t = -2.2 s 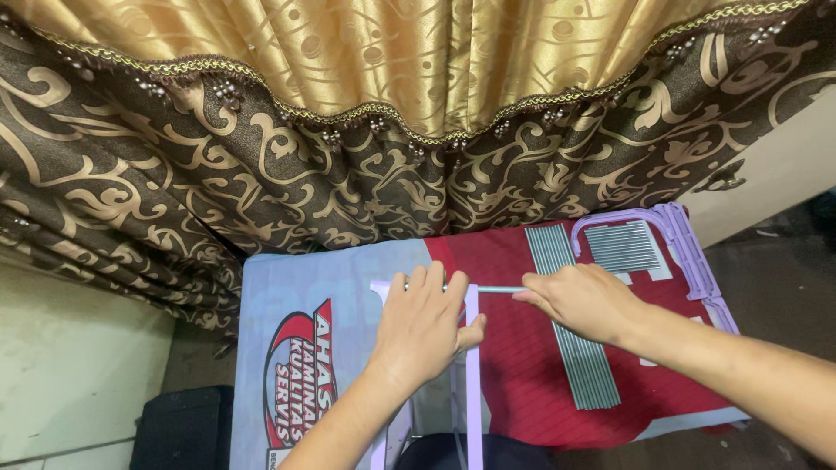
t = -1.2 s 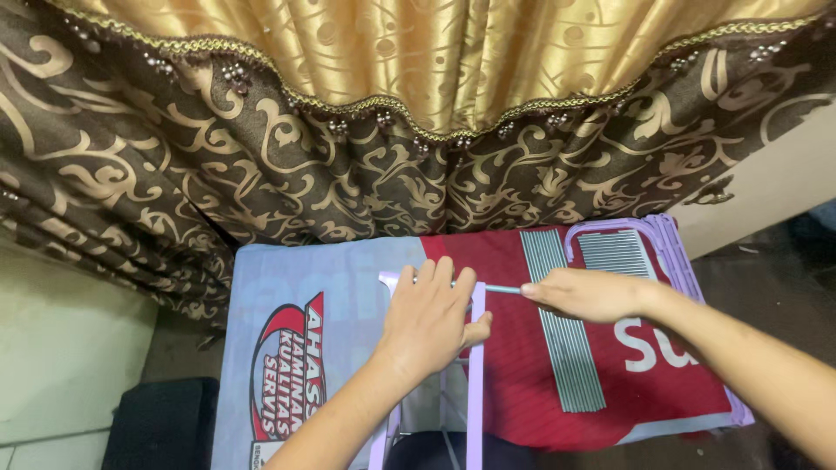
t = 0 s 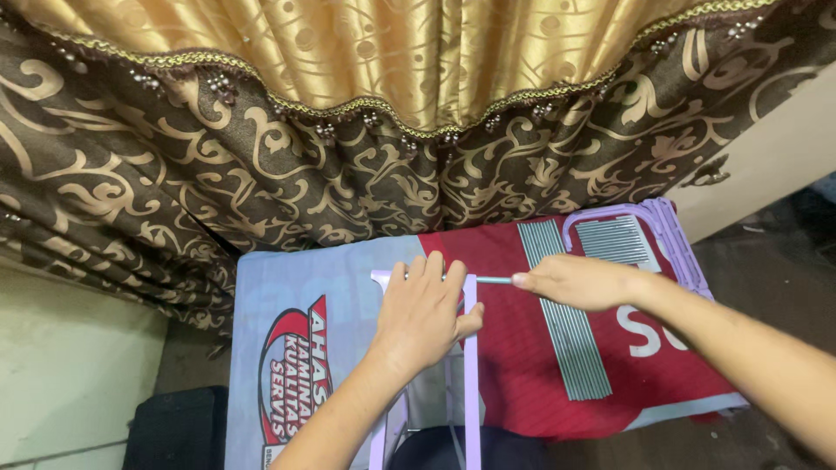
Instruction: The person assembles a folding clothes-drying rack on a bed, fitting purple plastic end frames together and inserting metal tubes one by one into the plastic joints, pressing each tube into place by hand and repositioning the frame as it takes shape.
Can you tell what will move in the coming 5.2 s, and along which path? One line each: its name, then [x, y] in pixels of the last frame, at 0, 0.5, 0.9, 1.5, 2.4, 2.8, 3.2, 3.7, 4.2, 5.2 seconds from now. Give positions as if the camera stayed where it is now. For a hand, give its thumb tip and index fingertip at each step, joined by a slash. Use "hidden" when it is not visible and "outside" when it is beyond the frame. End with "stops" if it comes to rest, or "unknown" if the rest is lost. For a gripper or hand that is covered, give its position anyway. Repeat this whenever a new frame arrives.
short metal tube: [521, 281] [519, 277] [519, 277] [518, 277] [518, 280] [520, 279] [522, 281] [523, 281] [511, 295] [505, 349]
purple rack frame with metal tubes: [426, 379] [424, 376] [423, 378] [424, 378] [425, 379] [426, 379] [426, 379] [427, 380] [407, 373] [407, 373]
left hand: [478, 307]/[451, 282] [475, 305]/[446, 281] [473, 305]/[448, 281] [475, 305]/[447, 279] [474, 308]/[448, 281] [476, 306]/[448, 280] [478, 307]/[452, 281] [480, 305]/[453, 274] [463, 301]/[456, 292] [421, 374]/[417, 354]
right hand: [514, 280]/[558, 295] [514, 285]/[541, 284] [516, 285]/[539, 290] [517, 285]/[542, 290] [519, 288]/[539, 295] [520, 288]/[542, 285] [518, 290]/[543, 285] [525, 284]/[547, 303] [514, 308]/[535, 303] [596, 350]/[593, 333]

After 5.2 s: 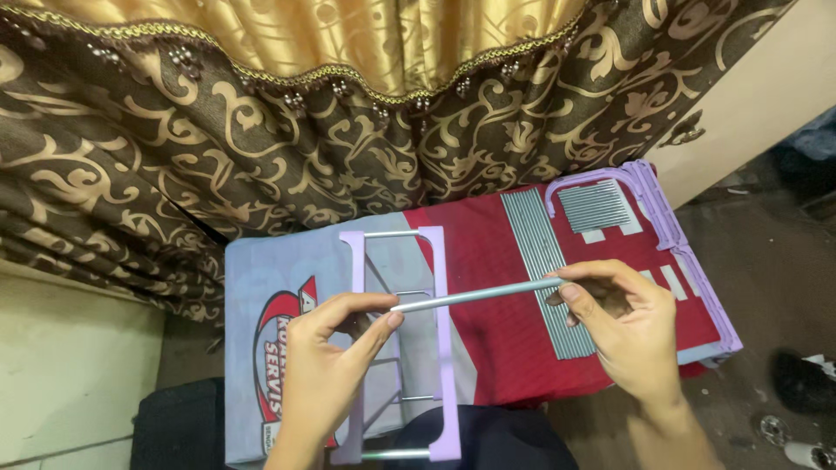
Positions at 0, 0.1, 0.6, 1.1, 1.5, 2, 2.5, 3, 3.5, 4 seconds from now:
short metal tube: [478, 294] [494, 303] [635, 324] [721, 314] [722, 293] [701, 275] [681, 252] [655, 224] [610, 242] [605, 237]
left hand: [398, 321]/[393, 304] [404, 331]/[393, 311] [550, 357]/[539, 340] [632, 345]/[622, 333] [640, 317]/[629, 308] [623, 278]/[617, 281] [616, 262]/[605, 258] [616, 250]/[602, 237] [596, 259]/[566, 246] [594, 250]/[563, 244]
right hand: [566, 289]/[563, 274] [584, 299]/[587, 275] [720, 313]/[727, 298] [809, 299]/[813, 284] [809, 278]/[808, 267] [794, 257]/[774, 261] [756, 241]/[750, 242] [712, 227]/[698, 219] [633, 237]/[631, 225] [629, 235]/[629, 219]

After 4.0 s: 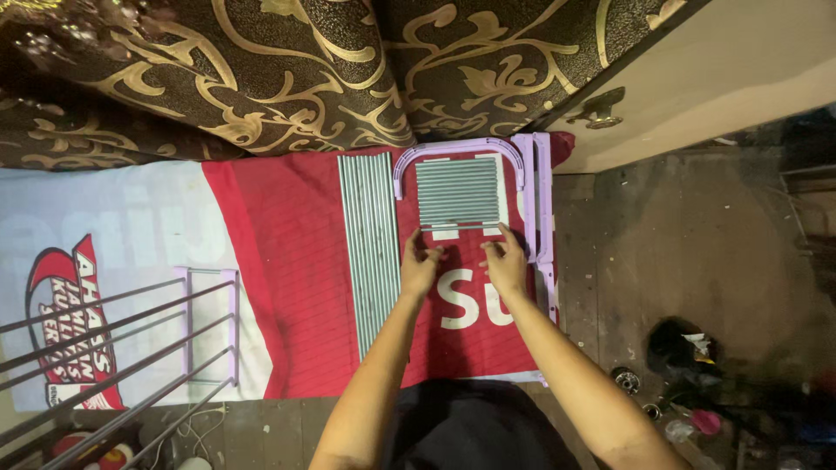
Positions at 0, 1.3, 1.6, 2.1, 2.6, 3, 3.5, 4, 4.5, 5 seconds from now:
purple rack frame with metal tubes: [104, 355] [104, 355] [104, 355] [104, 355] [104, 355] [104, 355] [104, 355] [104, 355] [46, 351] [108, 312]
long metal tube: [156, 409] [156, 409] [156, 409] [156, 409] [156, 409] [156, 409] [156, 409] [156, 409] [156, 409] [67, 415]
left hand: [443, 242]/[418, 220] [439, 240]/[413, 211] [445, 251]/[420, 225] [426, 290]/[399, 254] [348, 345]/[316, 304] [281, 390]/[237, 351] [250, 438]/[173, 414] outside outside outside
right hand: [483, 235]/[497, 209] [483, 225]/[497, 199] [488, 234]/[497, 211] [482, 273]/[496, 245] [413, 334]/[435, 306] [354, 373]/[377, 344] [316, 412]/[334, 374] [244, 428]/[248, 381] [216, 355]/[237, 315] [182, 341]/[195, 326]

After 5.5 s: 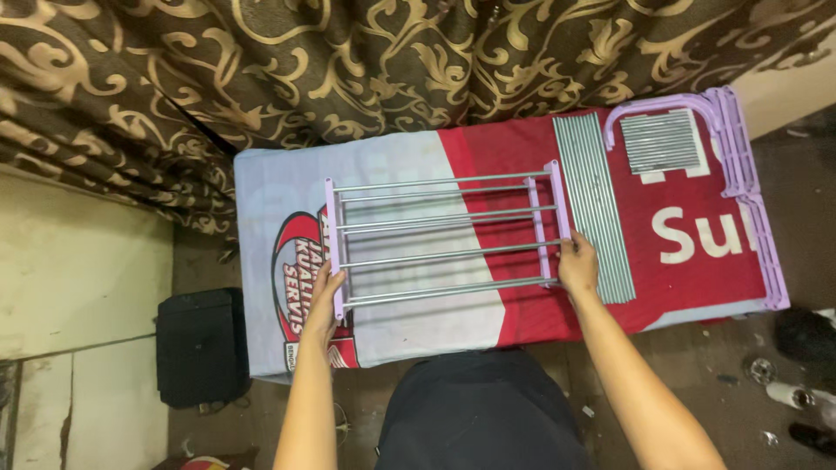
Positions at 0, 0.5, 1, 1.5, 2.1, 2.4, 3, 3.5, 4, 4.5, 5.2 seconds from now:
long metal tube: [451, 290] [464, 295] [465, 299] [457, 306] [454, 308] [452, 309] [452, 309] [450, 314] stops
left hand: [345, 265]/[339, 250] [352, 264]/[354, 259] [479, 286]/[477, 276] [531, 296]/[525, 287] [558, 286]/[553, 287] [554, 291]/[543, 289] [553, 290]/[541, 290] [561, 285]/[550, 302] [558, 287]/[546, 290] [556, 286]/[547, 293] [559, 292]/[545, 310]
right hand: [562, 229]/[562, 221] [569, 231]/[570, 219] [600, 278]/[586, 278] [583, 280]/[587, 265] stops

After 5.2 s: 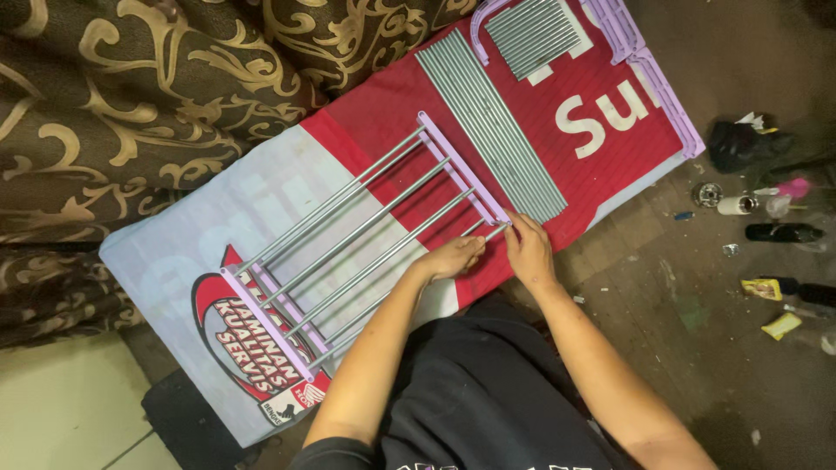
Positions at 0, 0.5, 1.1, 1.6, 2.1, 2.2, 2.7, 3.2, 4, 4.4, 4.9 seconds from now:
purple rack frame with metal tubes: [364, 247] [366, 245] [367, 247] [376, 239] stops
long metal tube: [408, 295] [407, 291] [403, 292] [406, 286] [408, 288] [413, 284] [408, 285] [410, 284] [415, 285] stops
left hand: [489, 234]/[483, 256] [480, 233]/[477, 250] [431, 280]/[423, 271] [279, 357]/[282, 342] [304, 361]/[312, 342] [303, 359]/[303, 343] [301, 364]/[316, 351] [303, 361]/[300, 346] [306, 361]/[318, 348] [315, 358]/[311, 348] [319, 356]/[321, 353]
right hand: [505, 222]/[500, 203] [501, 220]/[499, 204] [474, 241]/[475, 221] [397, 300]/[399, 292] [381, 307]/[393, 303] [384, 304]/[402, 308] [383, 308]/[397, 294] [380, 310]/[393, 305] [390, 309]/[407, 298] [384, 307]/[405, 301] [388, 305]/[416, 300]

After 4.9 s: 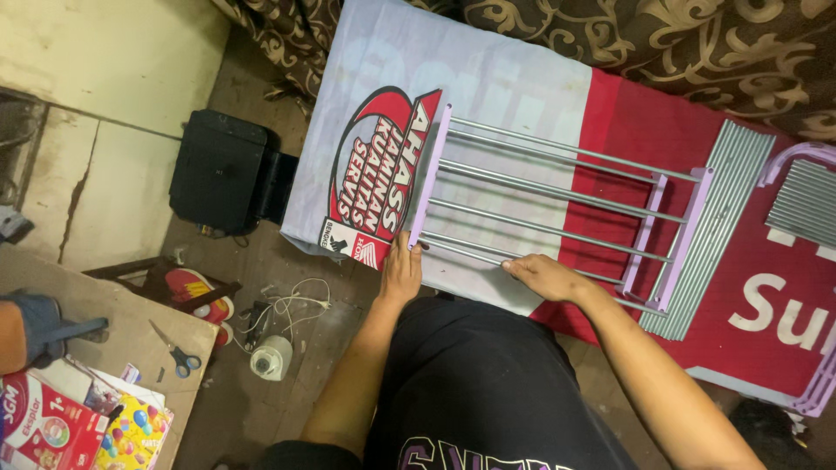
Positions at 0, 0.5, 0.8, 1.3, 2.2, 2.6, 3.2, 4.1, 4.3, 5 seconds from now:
long metal tube: [539, 274] [538, 278] [541, 272] [535, 282] [542, 278] [542, 283] [539, 293] [542, 211] [582, 193] [691, 211]
left hand: [419, 240]/[417, 239] [418, 239]/[416, 238] [418, 237]/[415, 236] [418, 239]/[416, 239] [417, 239]/[413, 237] [417, 240]/[416, 238] [417, 243]/[412, 229] [551, 242]/[554, 232] [586, 214]/[587, 206] [658, 268]/[668, 244]
right hand: [501, 264]/[517, 281] [502, 267]/[501, 271] [508, 268]/[522, 272] [500, 270]/[512, 288] [505, 272]/[523, 274] [506, 276]/[517, 279] [512, 282]/[525, 292] [548, 268]/[531, 272] [566, 280]/[555, 261] [614, 325]/[606, 294]

